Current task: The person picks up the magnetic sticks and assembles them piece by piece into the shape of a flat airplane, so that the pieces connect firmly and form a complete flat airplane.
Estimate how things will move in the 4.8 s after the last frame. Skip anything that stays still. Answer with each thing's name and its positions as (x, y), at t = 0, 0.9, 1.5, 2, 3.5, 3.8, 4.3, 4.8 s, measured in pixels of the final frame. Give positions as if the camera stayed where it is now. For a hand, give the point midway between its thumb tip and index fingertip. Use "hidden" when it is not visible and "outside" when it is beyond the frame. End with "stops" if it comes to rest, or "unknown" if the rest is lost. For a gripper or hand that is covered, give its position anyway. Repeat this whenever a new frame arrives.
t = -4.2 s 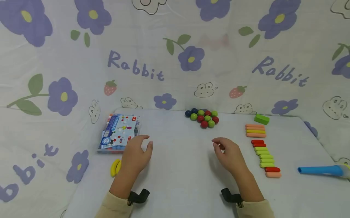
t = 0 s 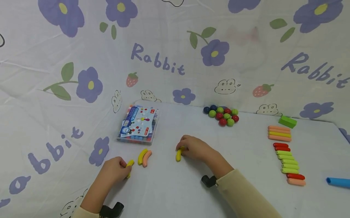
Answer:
yellow curved magnetic stick: (179, 154) (188, 146) (186, 148) (187, 148) (188, 151) stops
yellow curved magnetic stick: (130, 167) (178, 171) (182, 163) (184, 162) (187, 166) stops
short pink magnetic stick: (296, 182) (296, 182) (296, 182) (296, 182) (296, 182) (296, 182) (295, 188) (246, 178)
left hand: (137, 164) (180, 165) (183, 156) (185, 156) (192, 160) stops
right hand: (182, 148) (192, 143) (191, 144) (191, 145) (293, 172) (289, 174) (283, 179) (241, 172)

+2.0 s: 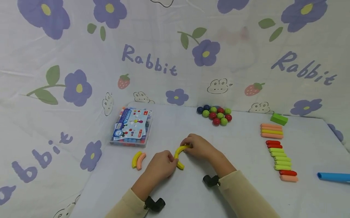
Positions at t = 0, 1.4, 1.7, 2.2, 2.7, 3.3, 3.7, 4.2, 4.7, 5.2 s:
short pink magnetic stick: (289, 179) (289, 179) (288, 178) (288, 185) (240, 177) (200, 173) (197, 172) (206, 162) (208, 170) (206, 170)
left hand: (179, 157) (186, 160) stops
right hand: (185, 145) (285, 169) (281, 171) (276, 176) (236, 171) (202, 168) (198, 167) (203, 159) (207, 164) (206, 167)

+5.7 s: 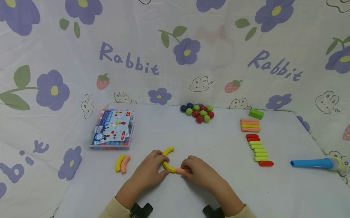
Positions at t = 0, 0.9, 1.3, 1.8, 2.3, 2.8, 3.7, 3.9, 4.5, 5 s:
yellow curved magnetic stick: (168, 151) (168, 151) (168, 151) (168, 151) (168, 151) (168, 151) (170, 153) (170, 153) (175, 152) (174, 152)
short red magnetic stick: (266, 163) (266, 164) (266, 164) (257, 170) (212, 158) (187, 151) (182, 151) stops
right hand: (184, 167) (242, 154) (264, 160) (251, 166) (211, 155) (189, 148) (185, 148) (185, 148) (202, 142) (205, 125)

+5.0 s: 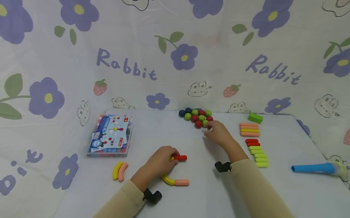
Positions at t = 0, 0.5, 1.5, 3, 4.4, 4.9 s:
red magnetic ball: (198, 124) (197, 124) (194, 148) (190, 158) stops
green magnetic ball: (205, 123) (205, 123) (205, 123) (205, 123) (207, 148) (197, 175)
left hand: (182, 155) (180, 155) (181, 155) (183, 164) (183, 177) (184, 176)
right hand: (204, 129) (198, 124) (195, 146) (197, 143) (206, 145) (197, 171)

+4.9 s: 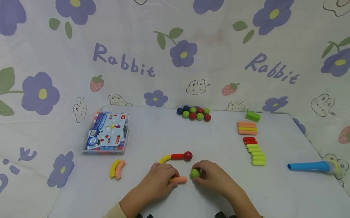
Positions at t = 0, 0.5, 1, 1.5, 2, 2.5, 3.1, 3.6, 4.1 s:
yellow curved magnetic stick: (171, 180) (171, 181) (171, 181) (168, 180) (166, 179) (165, 181) (165, 190) stops
short pink magnetic stick: (180, 180) (180, 180) (180, 180) (180, 181) (180, 181) (180, 183) (181, 193) stops
short red magnetic stick: (177, 157) (177, 157) (177, 157) (177, 157) (180, 156) (181, 158) (181, 165) stops
red magnetic ball: (188, 156) (188, 156) (188, 156) (188, 156) (188, 156) (188, 158) (190, 166) stops
green magnetic ball: (195, 174) (192, 180) (191, 179) (191, 181) (191, 181) (192, 182) (193, 193) stops
short lime magnetic stick: (259, 163) (259, 163) (259, 163) (258, 163) (257, 163) (243, 167) (204, 154) (192, 152) (190, 154)
left hand: (182, 174) (182, 174) (182, 175) (182, 164) (187, 152) (185, 157) (186, 163) stops
right hand: (194, 169) (191, 175) (192, 172) (244, 156) (255, 159) (238, 164) (202, 152) (192, 146) (190, 147)

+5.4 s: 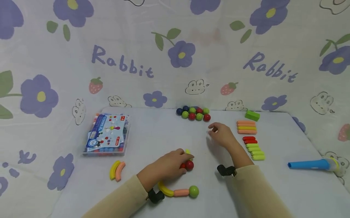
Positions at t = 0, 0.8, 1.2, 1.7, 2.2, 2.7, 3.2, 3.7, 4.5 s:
red magnetic ball: (207, 117) (208, 121) (205, 130) (191, 142) (187, 144) stops
pink curved magnetic stick: (119, 171) (119, 171) (119, 171) (119, 171) (119, 171) (119, 171) (119, 171) (118, 173) (127, 168)
left hand: (192, 160) (195, 161) (195, 161) (195, 161) (195, 161) (191, 158) (138, 155) (130, 160) (136, 164)
right hand: (207, 128) (207, 120) (202, 130) (191, 141) (188, 141) (188, 141) (193, 143) (196, 147) (195, 149)

